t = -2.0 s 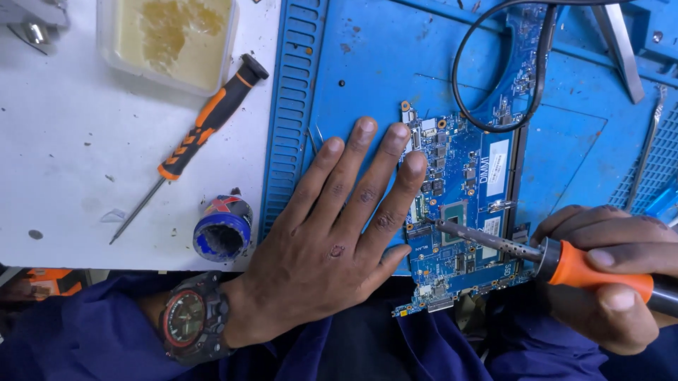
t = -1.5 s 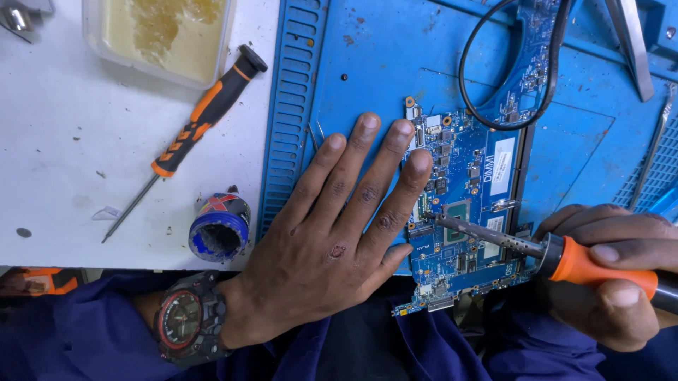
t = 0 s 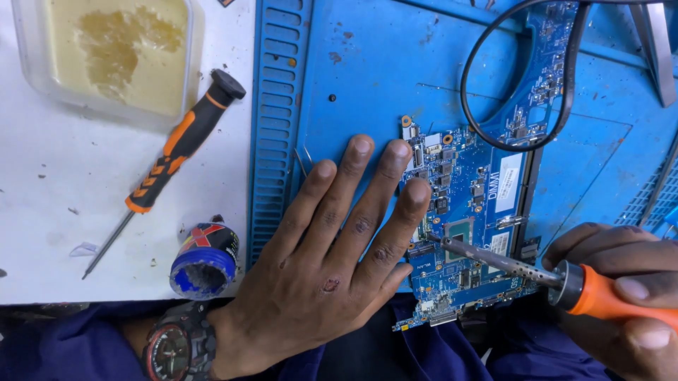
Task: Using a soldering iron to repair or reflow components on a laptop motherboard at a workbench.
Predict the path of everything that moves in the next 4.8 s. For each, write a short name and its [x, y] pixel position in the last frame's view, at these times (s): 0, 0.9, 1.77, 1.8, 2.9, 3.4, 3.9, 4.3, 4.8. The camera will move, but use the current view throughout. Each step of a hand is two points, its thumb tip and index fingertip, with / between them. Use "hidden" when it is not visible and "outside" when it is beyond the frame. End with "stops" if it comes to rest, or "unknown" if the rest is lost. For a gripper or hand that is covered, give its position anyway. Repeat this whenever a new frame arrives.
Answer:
orange and black soldering iron: [588, 292] [584, 289] [585, 291] [585, 291] [608, 297] [583, 288] [586, 289] [587, 290] [604, 297]
right hand: [647, 329]/[622, 290] [642, 322]/[616, 288] [644, 329]/[619, 291] [646, 329]/[618, 291] [666, 338]/[645, 292] [647, 325]/[616, 286] [633, 319]/[625, 288] [637, 328]/[623, 292] [641, 323]/[643, 287]

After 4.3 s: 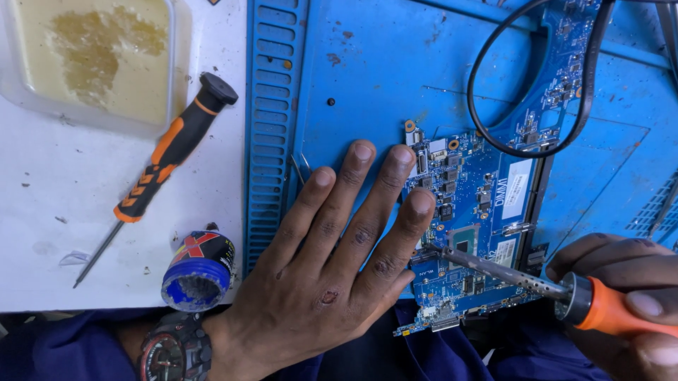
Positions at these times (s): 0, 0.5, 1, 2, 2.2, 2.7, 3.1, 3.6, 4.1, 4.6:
orange and black soldering iron: [595, 304] [614, 311] [606, 310] [594, 306] stops
right hand: [647, 345]/[634, 307] [652, 340]/[656, 303] [667, 350]/[644, 306] [638, 337]/[635, 290] [664, 342]/[611, 302] [629, 350]/[632, 305] [637, 351]/[634, 303] [633, 351]/[634, 304] [650, 349]/[640, 301] [648, 345]/[634, 301]

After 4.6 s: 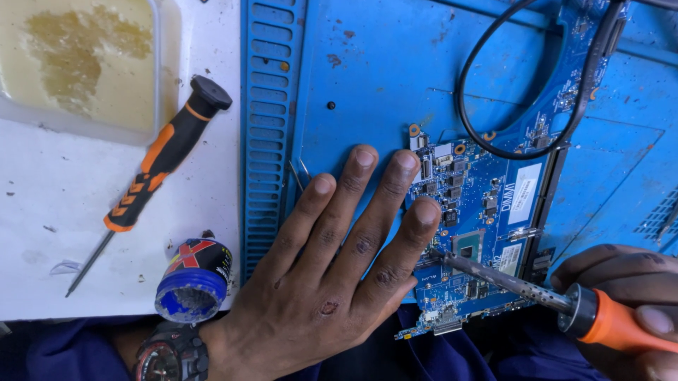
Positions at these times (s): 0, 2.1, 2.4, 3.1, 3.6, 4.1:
right hand: [653, 355]/[639, 310] outside [646, 362]/[646, 322] [653, 366]/[647, 325] [651, 371]/[643, 326] [639, 365]/[638, 324]

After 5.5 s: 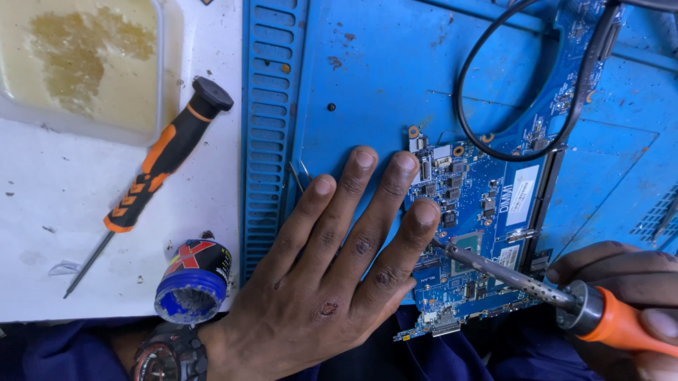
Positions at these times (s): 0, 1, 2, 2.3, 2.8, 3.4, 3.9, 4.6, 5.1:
orange and black soldering iron: [606, 315] outside outside outside outside [668, 339] [668, 343] stops
silver metal tweezers: [300, 175] [350, 259] hidden outside outside outside outside outside outside
left hand: [426, 272]/[429, 206] [359, 341]/[392, 339] unknown
right hand: [659, 358]/[646, 312] outside outside outside outside outside outside outside outside

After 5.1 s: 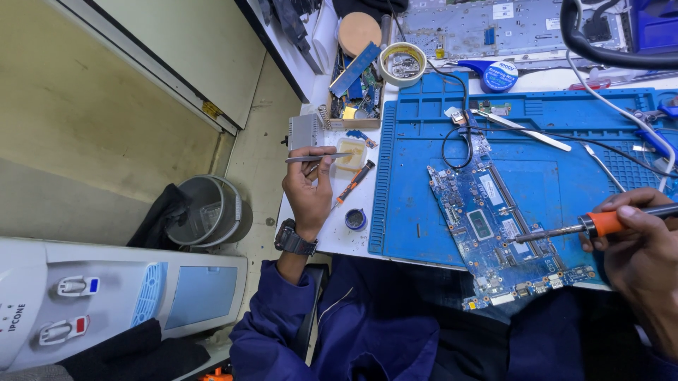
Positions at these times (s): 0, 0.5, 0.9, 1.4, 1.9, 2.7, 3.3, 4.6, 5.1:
orange and black soldering iron: [604, 223] [604, 224] [603, 224] [604, 224] [604, 224] [611, 215] [552, 182] [529, 202] [529, 202]
silver metal tweezers: [317, 157] [315, 156] [317, 157] [317, 157] [317, 158] [304, 177] [415, 229] [427, 229] [424, 227]
left hand: [329, 157]/[323, 152] [325, 157]/[320, 153] [328, 158]/[322, 153] [326, 158]/[322, 154] [328, 157]/[323, 153] [322, 173]/[307, 169] [422, 225]/[430, 215] [434, 230]/[434, 217] [428, 229]/[434, 217]
right hand: [615, 212]/[610, 214] [615, 212]/[612, 215] [613, 212]/[610, 215] [617, 210]/[610, 214] [616, 210]/[610, 214] [621, 201]/[613, 206] [563, 173]/[566, 175] [537, 195]/[547, 192] [539, 194]/[548, 191]

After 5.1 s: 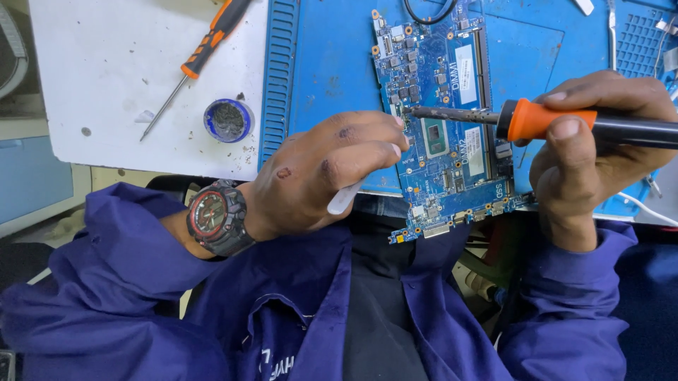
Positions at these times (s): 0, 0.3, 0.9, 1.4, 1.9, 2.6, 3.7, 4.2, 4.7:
orange and black soldering iron: [535, 122] [537, 121] [615, 127] [549, 97] [532, 91] [526, 88] stops
silver metal tweezers: [367, 167] [376, 182] [373, 174] [374, 177] [374, 170] stops
left hand: [370, 166]/[390, 156] [390, 187]/[404, 170] [382, 191]/[394, 178] [373, 186]/[396, 180] [374, 187]/[393, 176] [373, 180]/[391, 174] [385, 202]/[389, 177] stops
right hand: [565, 118]/[568, 104] [571, 114]/[568, 103] outside/[651, 92] [619, 67]/[601, 63] [592, 65]/[582, 57] [586, 66]/[575, 55] [581, 68]/[570, 61] [584, 68]/[572, 68] [589, 69]/[576, 69]

